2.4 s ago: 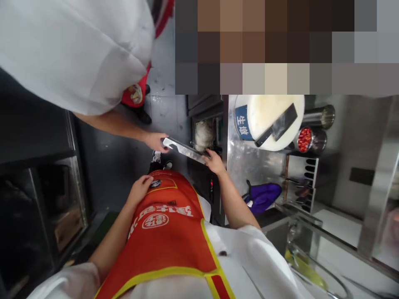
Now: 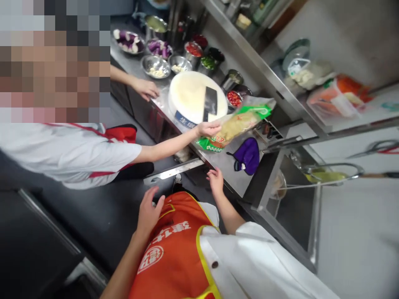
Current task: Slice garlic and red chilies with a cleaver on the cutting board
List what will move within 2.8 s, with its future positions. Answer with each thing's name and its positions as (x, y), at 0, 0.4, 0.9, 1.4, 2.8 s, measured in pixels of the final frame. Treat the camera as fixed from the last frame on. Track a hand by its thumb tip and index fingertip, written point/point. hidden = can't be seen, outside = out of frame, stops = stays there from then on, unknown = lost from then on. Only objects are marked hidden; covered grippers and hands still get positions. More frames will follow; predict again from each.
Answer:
green and clear plastic food bag: (237, 125) (237, 125) (237, 109) (272, 147) (368, 241)
stainless steel fridge door: (175, 172) (175, 172) (183, 145) (200, 130) hidden
left hand: (161, 196)/(159, 188) (191, 169)/(188, 166) (211, 143)/(203, 143) (237, 161)/(230, 162) (318, 215)/(316, 212)
right hand: (208, 173)/(212, 166) (228, 145)/(228, 144) (222, 131)/(222, 131) (253, 171)/(244, 172) (287, 210)/(286, 204)

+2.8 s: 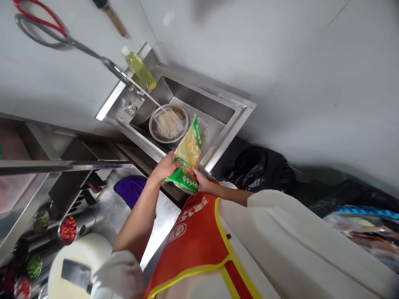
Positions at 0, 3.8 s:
green and clear plastic food bag: (187, 158) (184, 111)
left hand: (181, 162)/(179, 159) (167, 116)/(165, 118)
right hand: (190, 167)/(182, 170) (205, 124)/(211, 130)

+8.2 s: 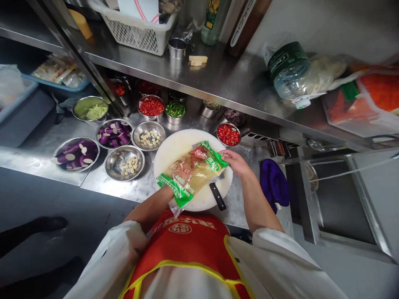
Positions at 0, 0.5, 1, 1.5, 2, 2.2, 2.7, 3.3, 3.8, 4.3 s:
green and clear plastic food bag: (192, 174) (200, 175) (224, 163) (269, 172) (297, 172) (288, 166) (305, 171) (290, 168) (296, 167) (296, 167)
bunch of red chilies: (185, 171) (191, 166) (200, 159) (215, 141) (185, 161) (184, 164) (183, 164) (185, 163) stops
single red chili: hidden hidden hidden hidden (219, 157) (219, 157) (219, 157) (219, 157) (216, 157) (209, 158)
right hand: (220, 157)/(218, 154) (207, 189)/(198, 176) (219, 162)/(210, 155) (290, 177)/(280, 169) (311, 186)/(306, 181) (289, 184)/(283, 180) (283, 191)/(283, 190) (267, 183)/(261, 185) (224, 160)/(220, 159) (210, 149)/(207, 146)

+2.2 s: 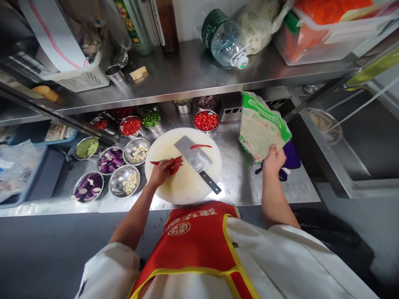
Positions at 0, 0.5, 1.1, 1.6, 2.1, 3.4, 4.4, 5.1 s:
green and clear plastic food bag: (262, 129) (284, 127) (268, 130) (274, 126) stops
black-handled cleaver: (195, 157) (195, 157) (195, 157) (195, 157) (195, 157) (210, 159) (200, 160) (195, 157)
bunch of red chilies: (171, 164) (171, 165) (170, 163) (173, 164) (173, 163) (188, 159) stops
single red chili: (201, 146) (201, 146) (201, 146) (199, 147) (190, 151) hidden hidden hidden
left hand: (168, 170)/(173, 163) (162, 168)/(162, 163) (159, 157)/(159, 156) (176, 161)/(177, 159) (171, 159)/(171, 158) (190, 162)/(190, 159) (193, 161)/(193, 161) (194, 160)/(194, 160)
right hand: (275, 146)/(271, 144) (277, 155)/(278, 154) (260, 153)/(255, 157) (205, 148)/(203, 148) (186, 142)/(185, 141) (226, 181)/(221, 173) (218, 179)/(216, 179) (213, 175)/(212, 176)

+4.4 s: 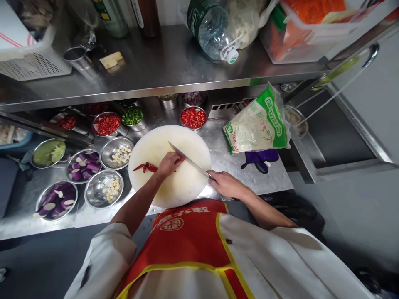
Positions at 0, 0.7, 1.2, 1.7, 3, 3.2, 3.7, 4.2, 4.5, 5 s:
black-handled cleaver: (190, 161) (185, 158) (178, 155) (195, 157) (185, 170) (181, 167) (171, 156) (172, 156) (173, 156) (174, 169)
bunch of red chilies: (178, 160) (177, 158) (176, 162) (172, 166) (176, 162) (175, 162) (171, 167) (172, 166) (172, 167) (173, 162)
left hand: (182, 161)/(182, 161) (183, 160)/(183, 160) (182, 162)/(182, 160) (166, 168)/(165, 166) (178, 167)/(178, 167) (178, 167)/(177, 167) (164, 164)/(165, 164) (161, 186)/(163, 186) (164, 179)/(164, 174) (172, 173)/(171, 171)
right hand: (210, 179)/(207, 179) (203, 175)/(203, 176) (197, 172)/(195, 171) (210, 176)/(209, 177) (205, 192)/(204, 191) (203, 189)/(202, 188) (190, 176)/(187, 173) (190, 175)/(188, 173) (190, 176)/(188, 174) (193, 191)/(192, 188)

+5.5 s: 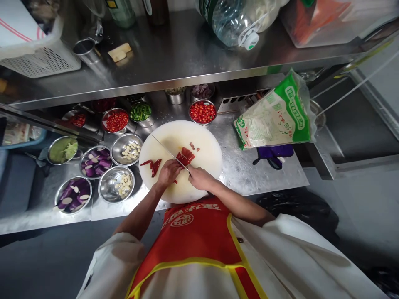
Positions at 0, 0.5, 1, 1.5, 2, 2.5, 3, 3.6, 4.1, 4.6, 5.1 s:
black-handled cleaver: (172, 154) (189, 168) (201, 174) (193, 177) (182, 177) (209, 162) (219, 166) (209, 154) (208, 169) (192, 172) (130, 190)
bunch of red chilies: (183, 159) (182, 158) (181, 159) (184, 156) (185, 158) (185, 158) (185, 158) (185, 158) (185, 163) (173, 167) (119, 189)
left hand: (181, 167)/(182, 168) (178, 168)/(176, 164) (177, 167)/(179, 165) (174, 163)/(171, 163) (164, 158)/(159, 159) (192, 145)/(191, 143) (184, 142)/(184, 139) (188, 162)/(191, 158) (186, 167)/(185, 158) (174, 165)/(170, 160) (126, 182)/(121, 181)
right hand: (190, 176)/(188, 173) (207, 188)/(206, 188) (220, 199)/(217, 194) (210, 201)/(210, 195) (202, 204)/(200, 202) (219, 190)/(218, 188) (241, 194)/(236, 191) (230, 175)/(223, 173) (230, 192)/(228, 188) (215, 198)/(213, 193) (145, 207)/(146, 202)

